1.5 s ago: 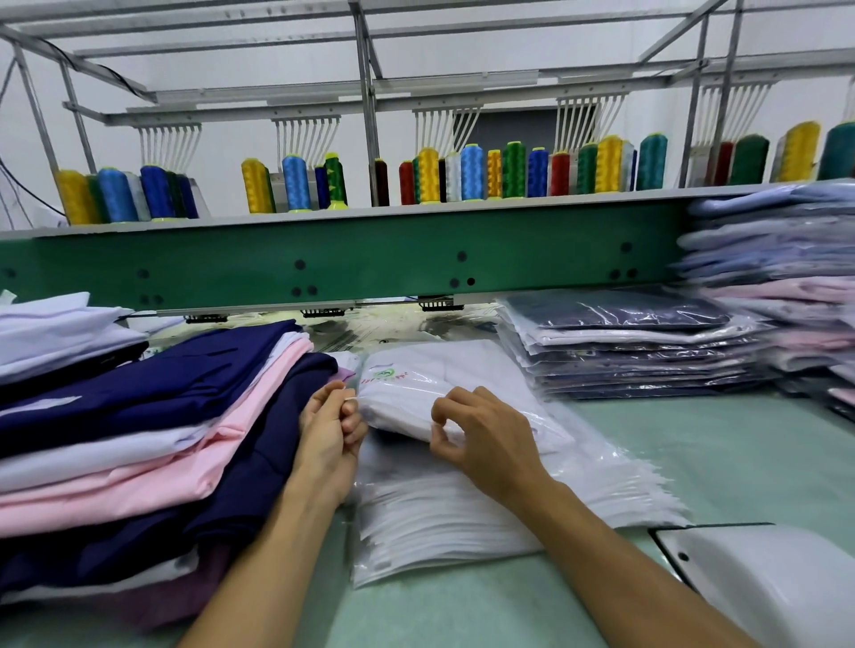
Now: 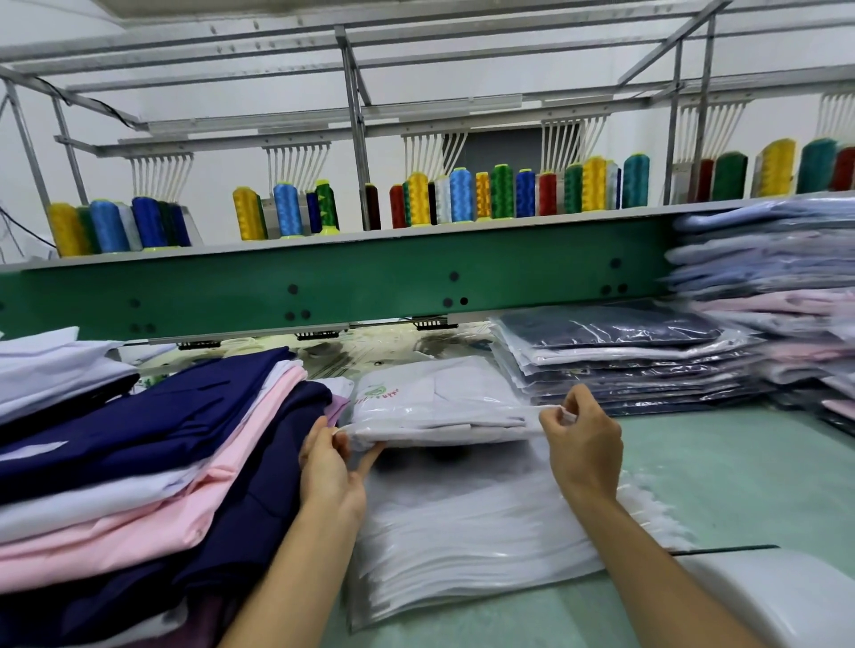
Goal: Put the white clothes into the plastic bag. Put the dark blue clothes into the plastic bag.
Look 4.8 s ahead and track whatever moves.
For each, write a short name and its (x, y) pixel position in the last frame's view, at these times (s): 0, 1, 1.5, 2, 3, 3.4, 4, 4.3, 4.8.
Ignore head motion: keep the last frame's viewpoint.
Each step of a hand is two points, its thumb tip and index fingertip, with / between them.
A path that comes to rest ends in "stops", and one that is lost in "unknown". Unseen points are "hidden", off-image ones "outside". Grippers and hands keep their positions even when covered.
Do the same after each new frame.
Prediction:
white garment in clear plastic bag: (438, 401) (438, 385) (405, 327) (412, 245) (595, 312) (594, 316) (612, 315) stops
clear plastic zip bag: hidden hidden (502, 374) (502, 374) (502, 374) (502, 374) (502, 374) (502, 374) (439, 461)
left hand: (339, 424)/(335, 416) (407, 395)/(380, 372) (361, 305)/(370, 283) (365, 228)/(367, 206) (529, 310)/(513, 293) (571, 310)/(547, 308) (548, 281)/(531, 278) (512, 301)/(500, 301) (463, 467)/(428, 444)
right hand: (561, 412)/(570, 422) (494, 409)/(493, 417) (473, 350)/(474, 370) (472, 295)/(479, 304) (658, 293)/(639, 283) (627, 308)/(634, 300) (598, 284)/(599, 286) (531, 308)/(537, 302) (470, 445)/(475, 436)

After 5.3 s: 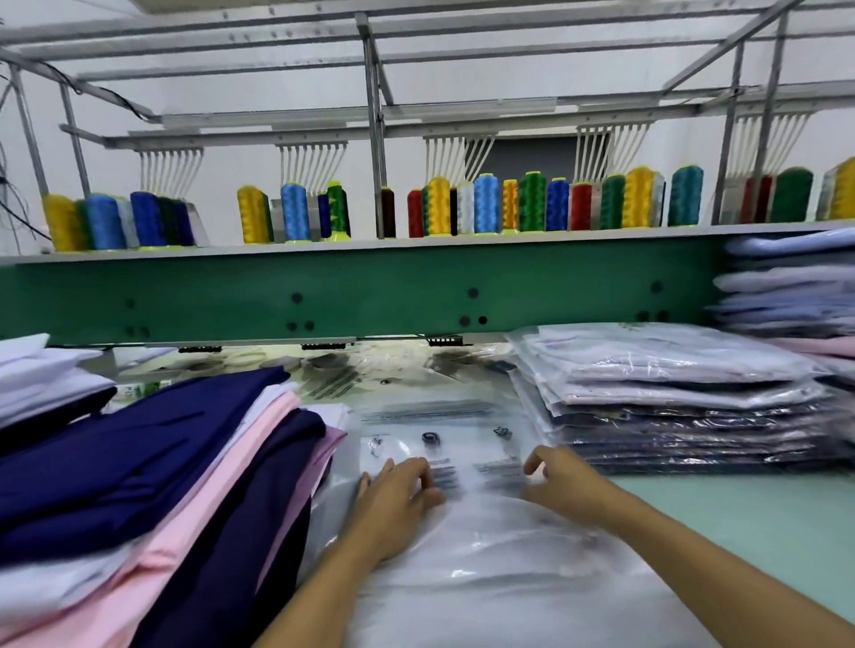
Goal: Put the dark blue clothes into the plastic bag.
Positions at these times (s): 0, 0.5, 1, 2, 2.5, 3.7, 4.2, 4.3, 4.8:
clear plastic zip bag: (461, 494) (463, 474) (455, 469) (458, 492) (461, 491) (454, 501) (450, 502) stops
left hand: (440, 489)/(429, 492) (432, 477)/(422, 476) (540, 493)/(537, 476) (363, 500)/(363, 504) (406, 504)/(392, 472) (378, 499)/(404, 495) (367, 499)/(395, 446) (364, 501)/(390, 428) (364, 519)/(396, 478)
right hand: (518, 491)/(529, 473) (538, 458)/(534, 442) (531, 467)/(516, 463) (547, 485)/(559, 486) (571, 490)/(569, 492) (556, 494)/(496, 482) (563, 479)/(492, 433) (559, 472)/(494, 414) (540, 476)/(505, 463)

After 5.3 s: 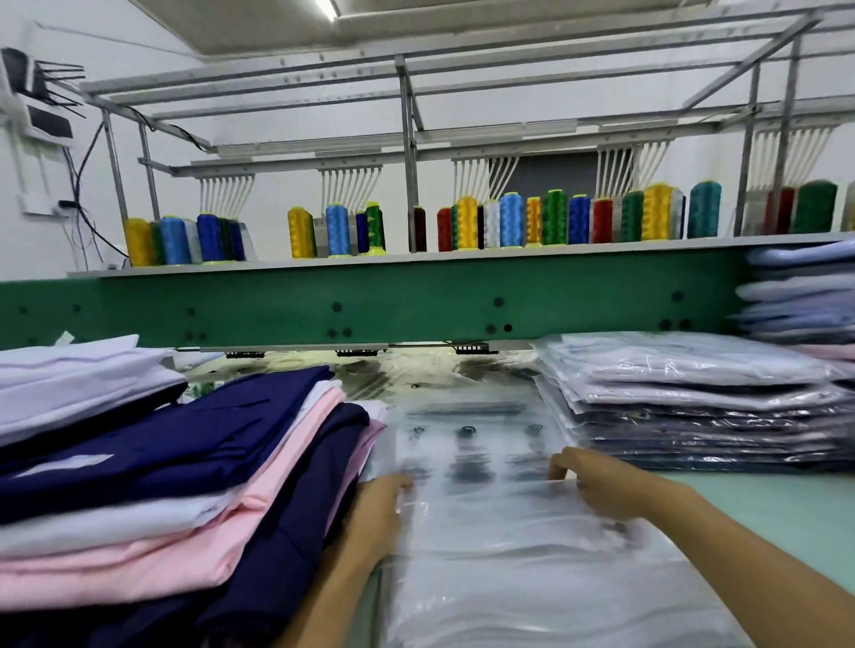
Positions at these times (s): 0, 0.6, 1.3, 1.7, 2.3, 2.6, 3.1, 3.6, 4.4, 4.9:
dark blue folded garment: (180, 438) (180, 438) (221, 441) (275, 377) (334, 398) (333, 389) (342, 409) (455, 385) (549, 417) (536, 416)
clear plastic zip bag: (478, 481) (453, 488) (453, 488) (453, 488) (453, 488) (453, 488) (453, 488) (453, 488) (496, 487) (481, 465)
left hand: (393, 501)/(411, 475) (416, 447)/(422, 427) (214, 465)/(261, 403) (204, 368)/(219, 348) (172, 432)/(167, 380) (158, 382)/(165, 387) (258, 367)/(255, 367) (486, 354)/(490, 343) (433, 447)/(472, 439) (440, 415)/(443, 406)
right hand: (597, 485)/(554, 490) (435, 441)/(417, 443) (262, 400)/(259, 398) (237, 339)/(223, 373) (358, 385)/(341, 363) (362, 405)/(327, 382) (295, 329)/(306, 378) (432, 327)/(427, 357) (547, 400)/(549, 401) (562, 414)/(573, 417)

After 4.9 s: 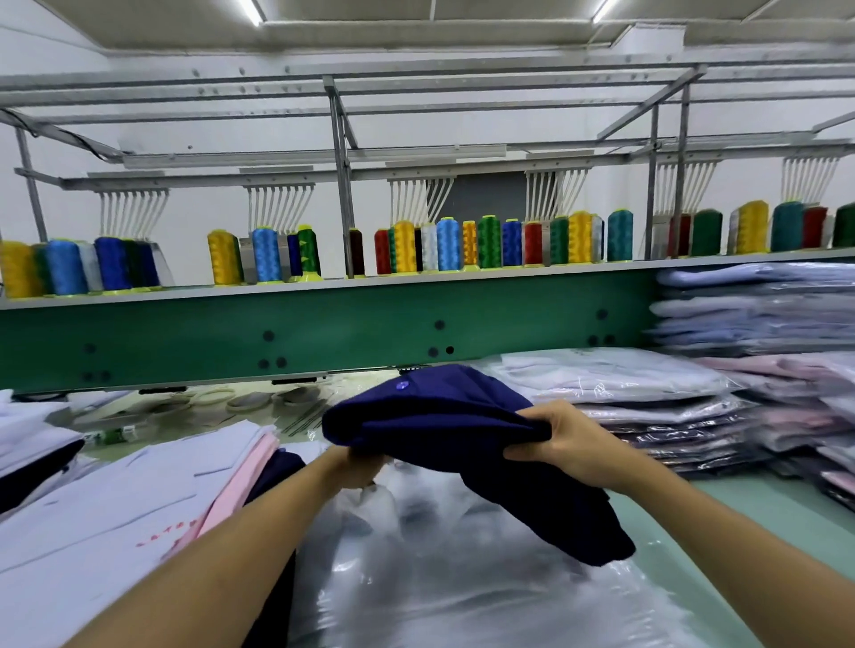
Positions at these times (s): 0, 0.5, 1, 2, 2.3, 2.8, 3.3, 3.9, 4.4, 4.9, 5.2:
dark blue folded garment: (481, 444) (486, 457) (476, 479) (513, 475) (497, 485) (480, 474) (448, 464) (433, 469) (423, 484) (430, 478) (428, 479)
clear plastic zip bag: (427, 508) (420, 495) (423, 449) (424, 428) (414, 436) (414, 389) (424, 399) (425, 451) (420, 472) (429, 476) (427, 476)
left hand: (384, 456)/(387, 445) (387, 418)/(381, 382) (374, 411)/(411, 380) (426, 391)/(427, 385) (462, 388)/(460, 393) (370, 390)/(378, 365) (402, 433)/(438, 399) (366, 510)/(393, 448) (351, 540)/(362, 499) (385, 545)/(384, 517) (354, 526)/(369, 498)
right hand: (505, 453)/(516, 454) (521, 473)/(544, 471) (510, 489)/(509, 480) (475, 449)/(489, 437) (453, 441)/(465, 428) (458, 421)/(477, 424) (453, 407)/(456, 424) (439, 418)/(438, 438) (425, 487)/(446, 458) (442, 535)/(455, 481) (496, 532)/(473, 499)

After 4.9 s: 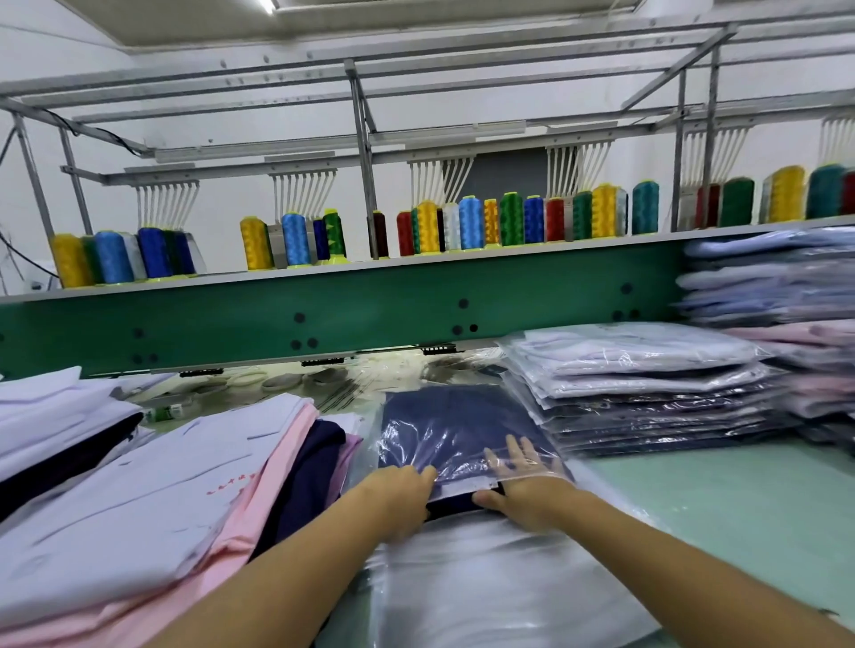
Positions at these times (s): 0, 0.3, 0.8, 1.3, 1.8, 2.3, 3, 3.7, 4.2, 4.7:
dark blue folded garment: (461, 444) (459, 444) (463, 453) (470, 462) (469, 471) (467, 470) (467, 470) (466, 464) (474, 461) (477, 461)
clear plastic zip bag: (461, 441) (459, 440) (463, 449) (470, 464) (469, 473) (467, 470) (467, 472) (466, 466) (475, 463) (478, 464)
left hand: (421, 503)/(419, 479) (391, 486)/(405, 462) (371, 490)/(395, 486) (384, 519)/(397, 530) (428, 431)/(420, 407) (445, 412)/(429, 396) (440, 417)/(415, 397) (438, 488)/(390, 474) (403, 478)/(397, 484) (405, 477)/(390, 472)
right hand: (474, 495)/(485, 448) (526, 492)/(503, 463) (565, 509)/(549, 518) (563, 507)/(585, 521) (486, 412)/(485, 405) (451, 412)/(461, 392) (490, 426)/(487, 393) (487, 487)/(501, 450) (469, 489)/(465, 464) (432, 515)/(428, 519)

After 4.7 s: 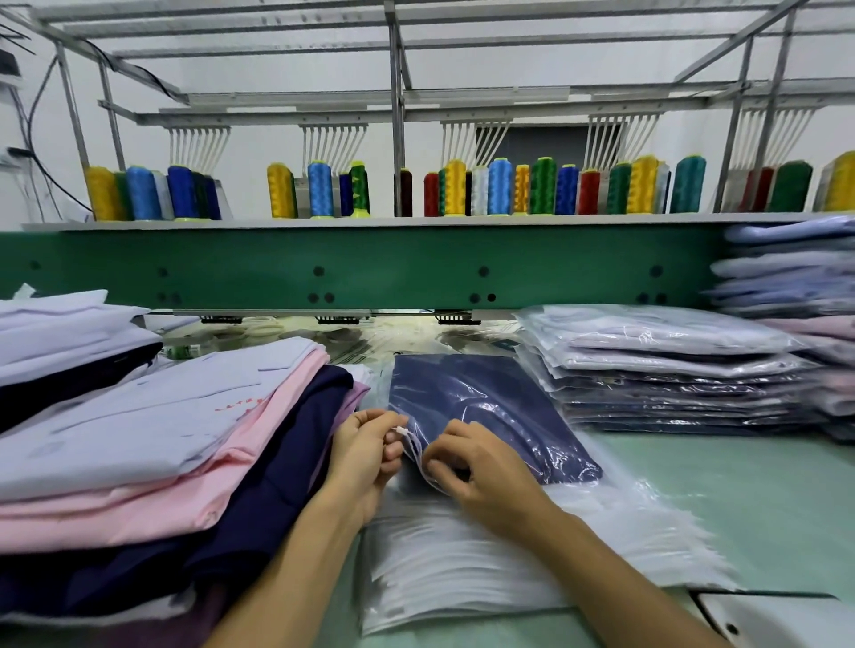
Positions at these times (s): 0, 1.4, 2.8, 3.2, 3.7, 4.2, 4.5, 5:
dark blue folded garment: (481, 414) (484, 406) (470, 390) (461, 392) (455, 358) (443, 266) (477, 245) (595, 303)
clear plastic zip bag: (481, 417) (483, 408) (469, 393) (461, 392) (452, 357) (443, 266) (476, 248) (592, 304)
left hand: (407, 422)/(393, 416) (387, 408)/(370, 408) (358, 387)/(372, 400) (464, 384)/(437, 401) (423, 327)/(428, 309) (414, 213)/(399, 193) (423, 188)/(409, 177) (511, 264)/(515, 240)
right hand: (430, 459)/(426, 463) (480, 442)/(487, 446) (581, 400)/(584, 402) (546, 408)/(551, 415) (522, 389)/(522, 391) (503, 312)/(485, 339) (552, 273)/(565, 279) (664, 282)/(679, 266)

